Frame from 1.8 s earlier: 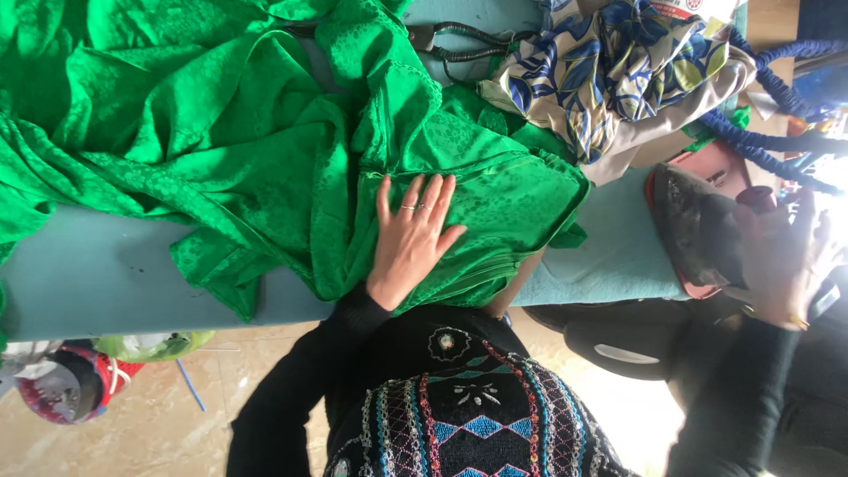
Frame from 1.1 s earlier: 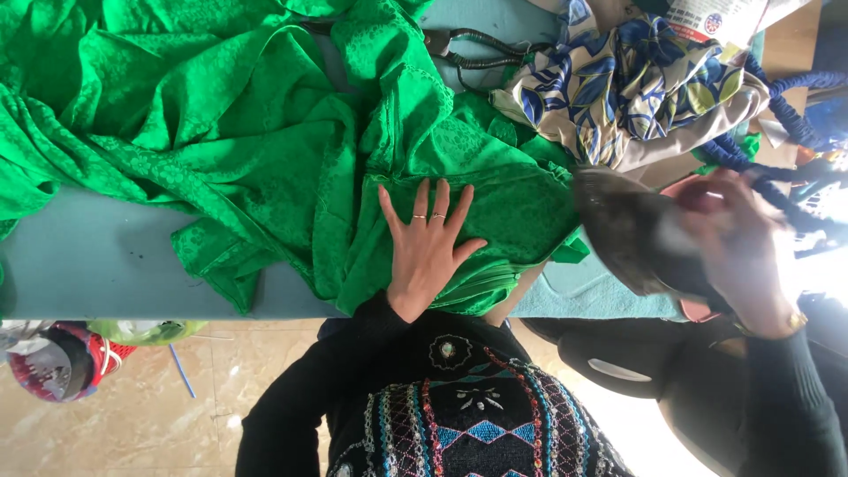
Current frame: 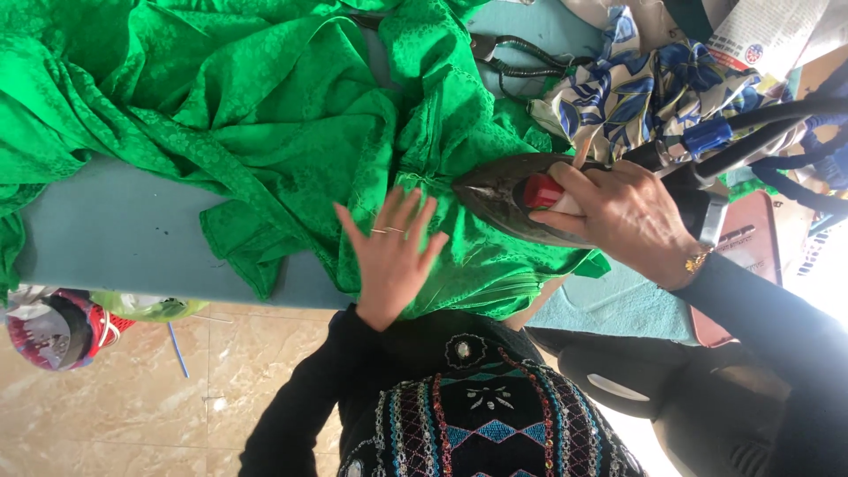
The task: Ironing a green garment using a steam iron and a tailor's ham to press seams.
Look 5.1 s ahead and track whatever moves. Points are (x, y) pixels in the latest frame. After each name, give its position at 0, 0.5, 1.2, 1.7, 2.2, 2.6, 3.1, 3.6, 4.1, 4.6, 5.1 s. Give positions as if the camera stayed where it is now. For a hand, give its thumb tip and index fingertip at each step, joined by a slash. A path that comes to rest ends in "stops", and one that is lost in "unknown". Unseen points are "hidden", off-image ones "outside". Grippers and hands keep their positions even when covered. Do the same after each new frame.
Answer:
steam iron: (550, 199) (537, 210) (541, 214) (630, 236) (573, 219) (670, 261) (748, 269) (757, 278) stops
green satin garment: (311, 139) (306, 138) (313, 135) (321, 138) (335, 132) (340, 132) (393, 143) (426, 131) (348, 106) (243, 77) (230, 103)
brown tailor's ham: (537, 302) (537, 302) (537, 302) (537, 302) (537, 302) (537, 302) (537, 302) (537, 302) (537, 302) (537, 302) (474, 244)
left hand: (448, 235)/(431, 196) (404, 172)/(399, 178) (391, 176)/(389, 172) (418, 214)/(383, 188) (442, 214)/(427, 188) (487, 250)/(488, 191) (484, 264)/(484, 210) (428, 199)/(408, 161) (388, 167)/(380, 162) (187, 104)/(155, 93) (429, 165)/(402, 111)
right hand: (535, 218)/(561, 176) (517, 234)/(549, 188) (522, 220)/(552, 187) (628, 240)/(662, 208) (565, 229)/(591, 203) (705, 248)/(691, 233) (800, 253)/(802, 271) (616, 218)/(616, 200) (598, 182)/(598, 182) (524, 152)/(526, 119) (497, 171)/(506, 164)

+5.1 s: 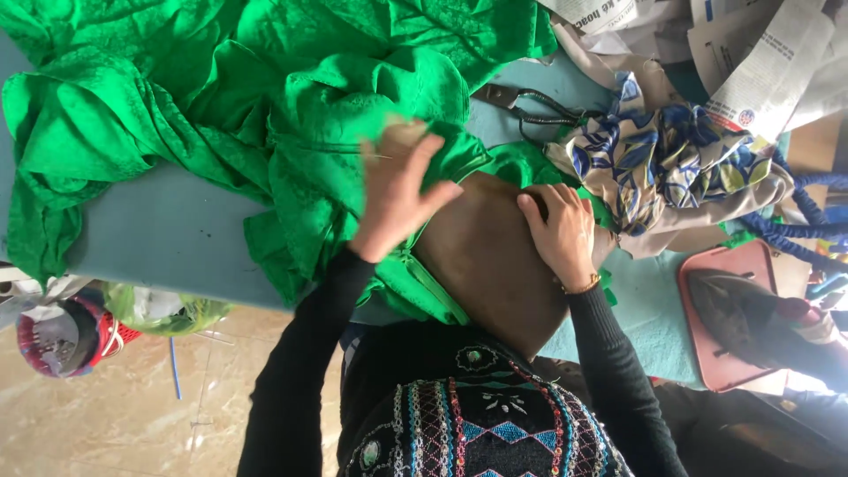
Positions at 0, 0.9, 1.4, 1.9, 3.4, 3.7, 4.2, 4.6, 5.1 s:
green satin garment: (298, 119) (293, 144) (302, 139) (250, 102) (347, 109) (360, 112) (368, 117) (362, 125) (367, 133)
brown tailor's ham: (493, 262) (549, 279) (549, 279) (549, 279) (487, 279) (516, 270) (510, 271) (451, 256) (450, 259)
left hand: (459, 186)/(440, 137) (260, 197)/(250, 180) (275, 108)/(252, 120) (422, 126)/(426, 143) (439, 248)/(430, 223) (465, 272)/(459, 229) (478, 263)/(466, 226) (444, 221)/(439, 168) (490, 256)/(501, 211)
right hand: (518, 197)/(526, 193) (423, 222)/(431, 193) (505, 112)/(493, 93) (670, 59)/(642, 23) (556, 168)/(543, 176) (623, 217)/(600, 207) (585, 294)/(593, 284) (460, 342)/(465, 341) (586, 235)/(587, 214)

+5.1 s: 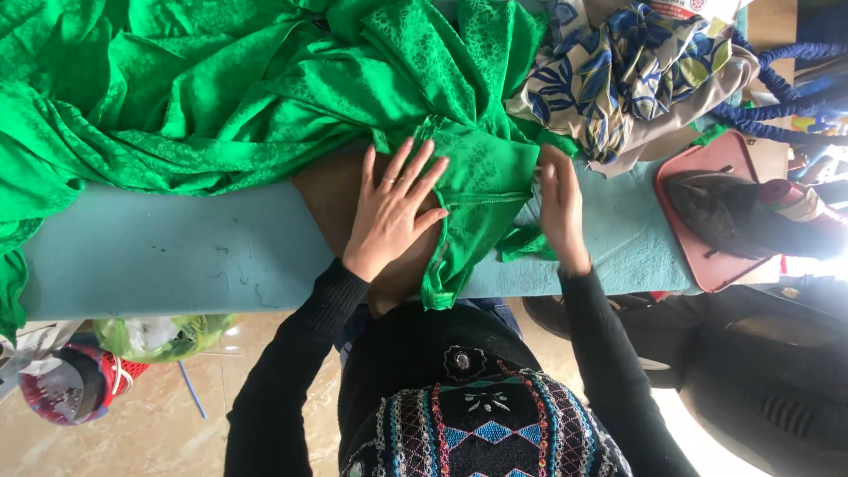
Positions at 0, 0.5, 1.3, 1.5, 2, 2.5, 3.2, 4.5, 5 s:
steam iron: (745, 216) (745, 216) (745, 216) (745, 216) (745, 216) (741, 220) (526, 220) (504, 265) (474, 220)
green satin garment: (292, 106) (291, 109) (291, 102) (294, 103) (288, 105) (272, 104) stops
brown tailor's ham: (391, 219) (396, 222) (407, 217) (407, 217) (407, 217) (407, 217) (380, 230) (347, 216) (364, 221)
left hand: (450, 209)/(450, 160) (444, 216)/(427, 158) (503, 236)/(488, 193) (511, 243)/(506, 197) (504, 255)/(502, 200) (422, 192)/(415, 147) (388, 181)/(384, 141) (374, 135)/(382, 120) (369, 148)/(389, 135)
right hand: (547, 166)/(544, 143) (539, 151)/(539, 136) (540, 214)/(535, 201) (541, 220)/(540, 200) (675, 208)/(729, 181) (748, 210)/(760, 173) (503, 235)/(535, 190) (487, 247)/(523, 228) (454, 206)/(492, 189)

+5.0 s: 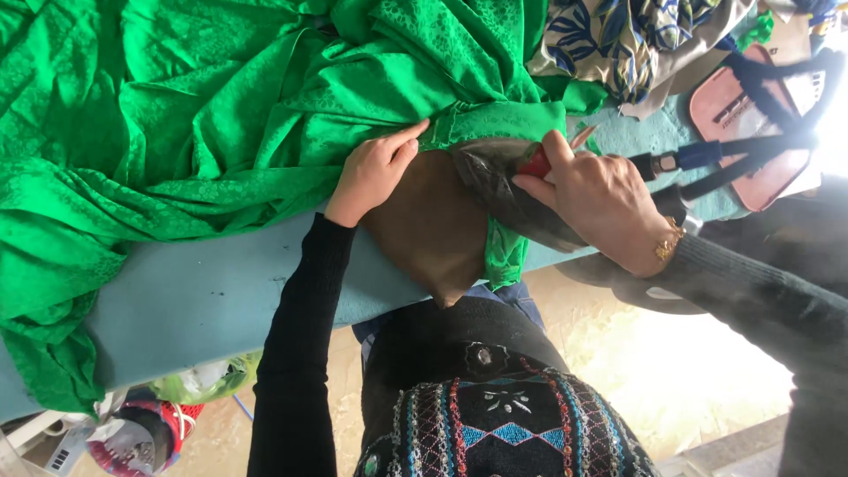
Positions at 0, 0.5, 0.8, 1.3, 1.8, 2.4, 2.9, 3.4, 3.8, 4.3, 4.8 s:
steam iron: (541, 192) (521, 195) (511, 196) (585, 249) (572, 182) (523, 174) (540, 192) (629, 243) (655, 213) (573, 204) (548, 188)
green satin garment: (278, 119) (278, 119) (278, 119) (278, 119) (278, 119) (278, 119) (278, 119) (278, 119) (298, 129) stops
left hand: (412, 144)/(426, 126) (400, 147)/(414, 123) (395, 151)/(405, 131) (438, 119)/(452, 107) (433, 163)/(429, 138) (398, 166)/(399, 148) (373, 165)/(379, 145) (486, 220)/(481, 197) (524, 287)/(509, 237) (481, 247)/(474, 210) (414, 175)/(412, 143)
right hand: (519, 183)/(556, 157) (505, 180)/(544, 152) (494, 177)/(534, 150) (559, 222)/(596, 193) (527, 137)/(560, 96) (486, 151)/(520, 112) (504, 175)/(537, 144) (601, 237)/(624, 204) (618, 214)/(646, 178) (532, 213)/(562, 169) (511, 188)/(548, 152)

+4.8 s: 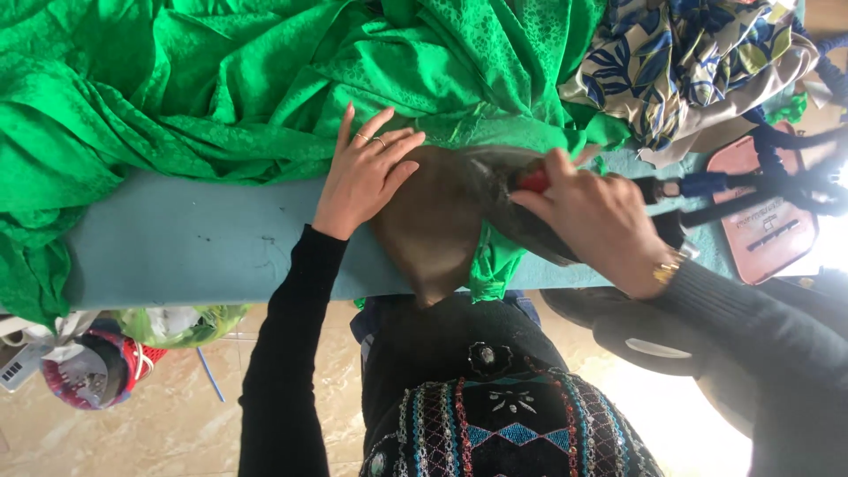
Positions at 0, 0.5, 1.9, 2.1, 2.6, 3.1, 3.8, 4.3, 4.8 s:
steam iron: (546, 201) (551, 223) (584, 269) (608, 269) (779, 225) (807, 223) stops
green satin garment: (292, 95) (292, 95) (292, 95) (292, 95) (292, 95) (292, 95) (272, 120) (302, 102) (322, 102)
brown tailor's ham: (427, 215) (423, 214) (437, 222) (441, 217) (440, 214) (457, 217) (423, 208) (410, 219) (363, 183)
left hand: (422, 165)/(427, 135) (433, 128)/(428, 126) (433, 184)/(431, 153) (448, 207)/(444, 161) (413, 229)/(384, 211) (425, 230)/(407, 204) (395, 206)/(383, 173) (372, 205)/(385, 189) (384, 214)/(393, 204)
right hand: (513, 200)/(557, 173) (534, 222)/(576, 199) (575, 266)/(618, 239) (613, 248)/(632, 233) (817, 181)/(799, 198) (659, 146)/(655, 109) (269, 118)/(314, 115) (430, 267)/(430, 247) (398, 277)/(387, 274)

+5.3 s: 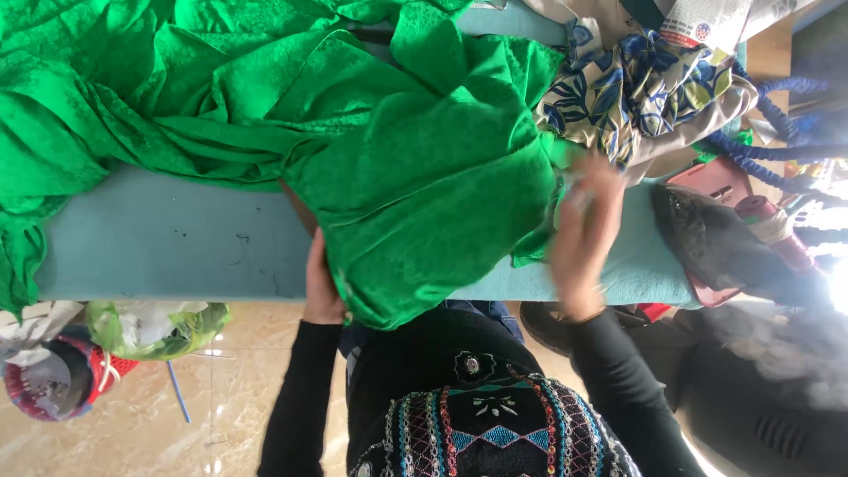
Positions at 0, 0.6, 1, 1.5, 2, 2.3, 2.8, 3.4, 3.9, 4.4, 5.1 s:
green satin garment: (298, 119) (299, 128) (304, 132) (308, 130) (311, 137) (310, 136) (306, 134) (307, 131) (299, 124) stops
brown tailor's ham: (302, 209) (341, 192) (347, 197) (347, 197) (347, 197) (347, 197) (347, 197) (345, 177) (369, 150) stops
left hand: (348, 216)/(363, 209) (372, 184)/(342, 171) (414, 199)/(406, 160) (393, 211)/(383, 166) (524, 161)/(522, 151) (493, 156)/(490, 130) (461, 151)/(445, 130) (475, 139)/(436, 140) (445, 109)/(420, 112) (431, 119)/(419, 88) (484, 157)/(475, 147)
right hand: (579, 190)/(573, 191) (564, 183)/(552, 194) (538, 197)/(527, 187) (542, 208)/(544, 199) (549, 186)/(543, 171) (538, 185)/(539, 178) (541, 197)/(551, 174) (506, 223)/(524, 203) (520, 180)/(533, 181) (517, 221)/(522, 212) (518, 119)/(518, 114)

